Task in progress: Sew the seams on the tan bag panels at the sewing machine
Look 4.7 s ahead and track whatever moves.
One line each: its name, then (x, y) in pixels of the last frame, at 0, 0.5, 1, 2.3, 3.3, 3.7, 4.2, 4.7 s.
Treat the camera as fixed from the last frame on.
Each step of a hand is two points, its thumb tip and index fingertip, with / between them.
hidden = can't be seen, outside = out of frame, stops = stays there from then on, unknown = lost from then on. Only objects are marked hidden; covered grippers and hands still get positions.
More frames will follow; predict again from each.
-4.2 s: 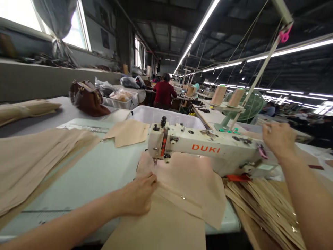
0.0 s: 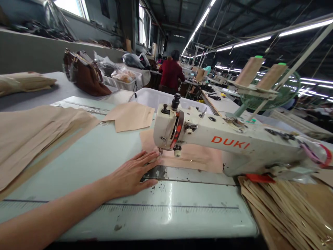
tan bag panel with sewn zipper: (185, 157) (183, 157) (186, 158) (187, 155) (190, 219) (188, 222) (189, 210) (189, 208)
left hand: (156, 182)/(164, 160) (157, 183)/(164, 160) (156, 181)/(164, 163) (157, 179)/(165, 159) outside (146, 234)/outside (146, 244)/outside (157, 246)/outside

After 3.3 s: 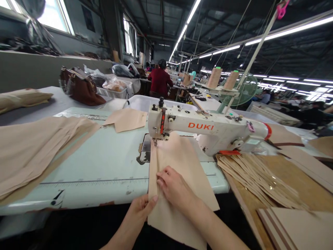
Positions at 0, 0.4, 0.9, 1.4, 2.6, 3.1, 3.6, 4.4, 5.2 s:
tan bag panel with sewn zipper: (178, 177) (176, 178) (176, 171) (177, 170) (176, 164) (175, 161) stops
left hand: (161, 196)/(165, 206) (149, 187)/(162, 198) (149, 192)/(159, 200) (157, 192)/(159, 203) (154, 176)/(159, 155) (151, 173)/(159, 153) (149, 165)/(158, 149) (150, 166)/(159, 163) (147, 170)/(158, 163)
right hand: (163, 180)/(158, 177) (167, 194)/(156, 188) (165, 199)/(156, 197) (162, 198)/(156, 194) unknown

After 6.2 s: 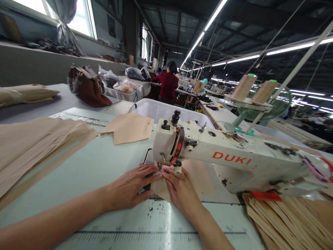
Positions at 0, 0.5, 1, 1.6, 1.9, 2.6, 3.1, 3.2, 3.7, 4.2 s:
tan bag panel with sewn zipper: (187, 177) (188, 177) (187, 177) (176, 210) (180, 223) (177, 209) (176, 209) (176, 208) (176, 212) (178, 213)
right hand: (168, 180)/(159, 172) (171, 179)/(163, 172) (171, 177)/(165, 171) (180, 188)/(183, 189) (165, 186)/(166, 171) (165, 186)/(164, 171) (166, 182)/(165, 169) (166, 182)/(165, 169) (166, 181)/(165, 169) (166, 181)/(167, 167)

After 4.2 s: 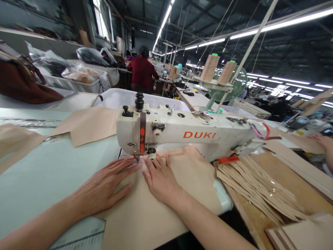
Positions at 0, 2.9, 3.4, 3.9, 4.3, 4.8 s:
rectangular tan fabric piece: (310, 235) hidden hidden (170, 204) (177, 196) (183, 202)
tan zipper strip: hidden (259, 184) (257, 183) (196, 207) (127, 211) (133, 220)
right hand: (144, 170)/(144, 156) (245, 184)/(241, 182) (241, 182)/(240, 181) (204, 199)/(205, 200) (136, 174)/(138, 175) (140, 191)/(134, 188)

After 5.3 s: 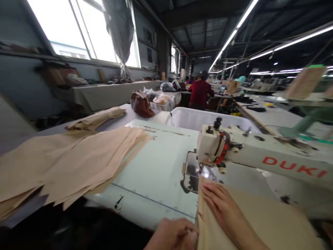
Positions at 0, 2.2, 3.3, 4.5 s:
rectangular tan fabric piece: (250, 221) hidden (261, 249) (258, 234)
tan bag panel with slot: (91, 158) (187, 220) (171, 215) (177, 199)
left hand: (193, 225)/(190, 222) (198, 206)/(204, 190) (194, 192)/(199, 183) (198, 201)/(202, 181)

